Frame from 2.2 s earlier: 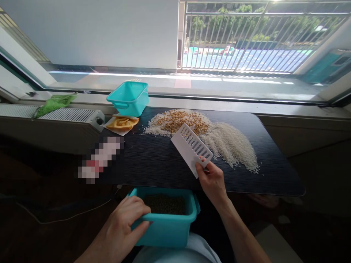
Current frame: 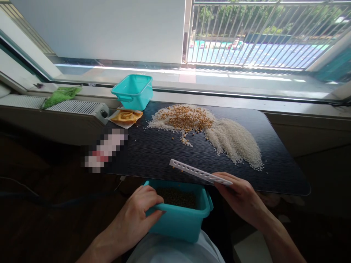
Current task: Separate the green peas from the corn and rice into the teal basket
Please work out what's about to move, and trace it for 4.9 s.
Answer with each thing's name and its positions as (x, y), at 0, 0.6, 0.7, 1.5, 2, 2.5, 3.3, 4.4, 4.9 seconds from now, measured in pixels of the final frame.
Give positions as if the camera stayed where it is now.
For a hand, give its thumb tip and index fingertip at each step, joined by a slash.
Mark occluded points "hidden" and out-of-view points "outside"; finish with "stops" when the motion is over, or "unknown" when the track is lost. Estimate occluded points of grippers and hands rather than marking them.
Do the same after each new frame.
white slotted plastic scraper: (200, 173) (216, 144) (217, 144) (174, 160) (196, 155) (209, 146) (209, 145) (209, 146) (218, 171)
teal basket with green peas: (177, 210) (175, 210) (175, 210) (157, 202) (154, 202) (163, 204) (165, 205) (166, 205) (170, 206)
left hand: (159, 207)/(163, 210) (159, 207)/(160, 213) (159, 206)/(160, 213) (143, 202)/(146, 206) (140, 202)/(143, 207) (149, 204)/(152, 207) (151, 202)/(154, 208) (152, 202)/(154, 207) (156, 203)/(157, 209)
right hand: (215, 182)/(206, 182) (224, 157)/(219, 155) (225, 156)/(220, 152) (190, 169)/(182, 168) (207, 168)/(200, 167) (217, 159)/(213, 156) (217, 158)/(214, 154) (217, 160)/(212, 157) (229, 188)/(224, 183)

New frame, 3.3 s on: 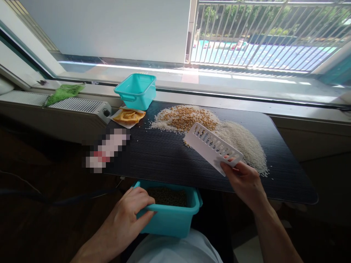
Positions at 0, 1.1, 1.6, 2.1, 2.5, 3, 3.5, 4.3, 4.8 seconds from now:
white slotted plastic scraper: (213, 148) (213, 149) (222, 176) (184, 177) (152, 160) (208, 149) (207, 142) (201, 144) (204, 158)
teal basket with green peas: (167, 208) (167, 208) (172, 210) (159, 207) (141, 202) (152, 206) (161, 207) stops
left hand: (152, 205)/(155, 211) (154, 205)/(156, 211) (157, 207)/(158, 212) (142, 207)/(146, 210) (123, 206)/(130, 206) (137, 207)/(138, 211) (145, 207)/(148, 212) stops
right hand: (221, 162)/(217, 158) (221, 164)/(216, 160) (234, 194)/(228, 189) (199, 183)/(192, 183) (171, 165)/(163, 168) (216, 163)/(211, 160) (217, 154)/(212, 150) (211, 156)/(206, 152) (215, 173)/(210, 172)

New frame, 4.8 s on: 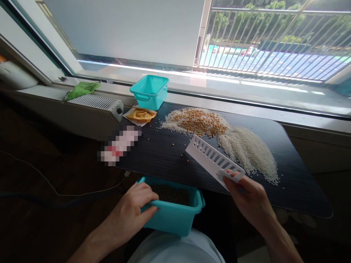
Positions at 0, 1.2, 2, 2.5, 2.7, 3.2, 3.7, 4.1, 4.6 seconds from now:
white slotted plastic scraper: (214, 161) (231, 148) (230, 147) (222, 147) (223, 154) (230, 164) (223, 158) (228, 173) (188, 193)
teal basket with green peas: (170, 205) (168, 206) (184, 214) (185, 214) (187, 215) (190, 217) (192, 217) (189, 214) (174, 209)
left hand: (154, 202)/(157, 207) (153, 204)/(155, 208) (167, 209)/(171, 213) (168, 210)/(171, 214) (170, 208)/(172, 214) (174, 210)/(176, 215) (176, 209)/(178, 214) (171, 208)/(175, 212) (157, 208)/(159, 212)
right hand: (226, 177)/(219, 176) (239, 165)/(234, 160) (237, 161)/(233, 157) (233, 157)/(227, 155) (236, 164)/(229, 162) (244, 176)/(237, 171) (238, 169)/(230, 167) (243, 185)/(235, 182) (213, 193)/(202, 193)

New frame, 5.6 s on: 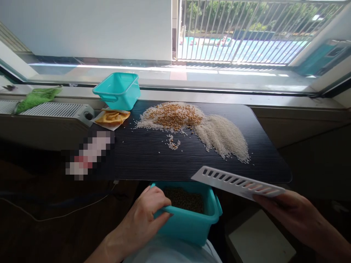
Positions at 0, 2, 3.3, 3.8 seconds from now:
white slotted plastic scraper: (237, 184) (252, 177) (196, 142) (185, 150)
teal basket with green peas: (184, 211) (196, 207) (159, 204) (157, 203)
left hand: (165, 208)/(169, 213) (180, 202)/(184, 206) (141, 204)/(145, 209) (139, 205)/(144, 208)
right hand: (253, 194)/(248, 190) (264, 192)/(260, 185) (205, 152)/(204, 148) (195, 160)/(193, 157)

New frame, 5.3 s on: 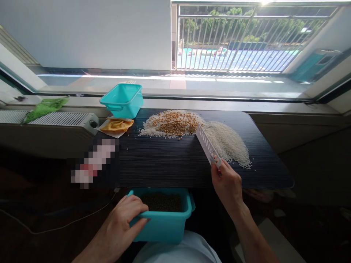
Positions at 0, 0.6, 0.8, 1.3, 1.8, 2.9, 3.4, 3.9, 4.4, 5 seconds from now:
white slotted plastic scraper: (208, 146) (203, 140) (202, 143) (203, 149) (192, 160) (207, 141) (204, 141) (201, 141) (200, 147) (205, 149)
teal basket with green peas: (160, 214) (166, 214) (167, 214) (169, 214) (165, 213) (159, 214) (162, 214) stops
left hand: (146, 215)/(149, 218) (151, 212)/(153, 216) (153, 213)/(154, 217) (154, 212)/(156, 216) (148, 211)/(150, 216) (143, 214)/(145, 220) (146, 213)/(148, 219) stops
right hand: (214, 162)/(209, 154) (212, 154)/(206, 148) (211, 156)/(205, 151) (213, 164)/(207, 158) (205, 173)/(197, 168) (211, 153)/(210, 148) (210, 153)/(208, 147) (208, 152)/(205, 147) (207, 159)/(203, 155) (212, 164)/(208, 158)

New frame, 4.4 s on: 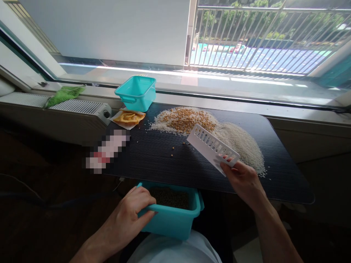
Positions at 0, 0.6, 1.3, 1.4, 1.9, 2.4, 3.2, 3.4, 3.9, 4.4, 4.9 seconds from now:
white slotted plastic scraper: (213, 148) (218, 151) (178, 169) (170, 171) (143, 180) (201, 131) (200, 137) (196, 137) (191, 141) (193, 142) (158, 153)
teal basket with green peas: (169, 210) (168, 209) (146, 201) (145, 201) (143, 201) (159, 206) (162, 206) (162, 206) (162, 206) (161, 205) (149, 202)
left hand: (153, 206)/(155, 211) (152, 206)/(155, 210) (125, 205)/(129, 210) (125, 206)/(130, 209) (124, 207)/(129, 210) (139, 207)/(146, 208) (143, 206)/(148, 209) (143, 205)/(149, 208) (143, 204)/(147, 209) (142, 204)/(147, 207) (131, 203)/(136, 205)
right hand: (220, 162)/(215, 157) (225, 167)/(220, 160) (189, 184)/(182, 182) (182, 186)/(174, 184) (165, 181)/(154, 184) (209, 143)/(206, 138) (209, 148)/(204, 144) (206, 147)/(202, 144) (201, 150)/(196, 147) (203, 154)/(198, 151) (176, 157)/(167, 158)

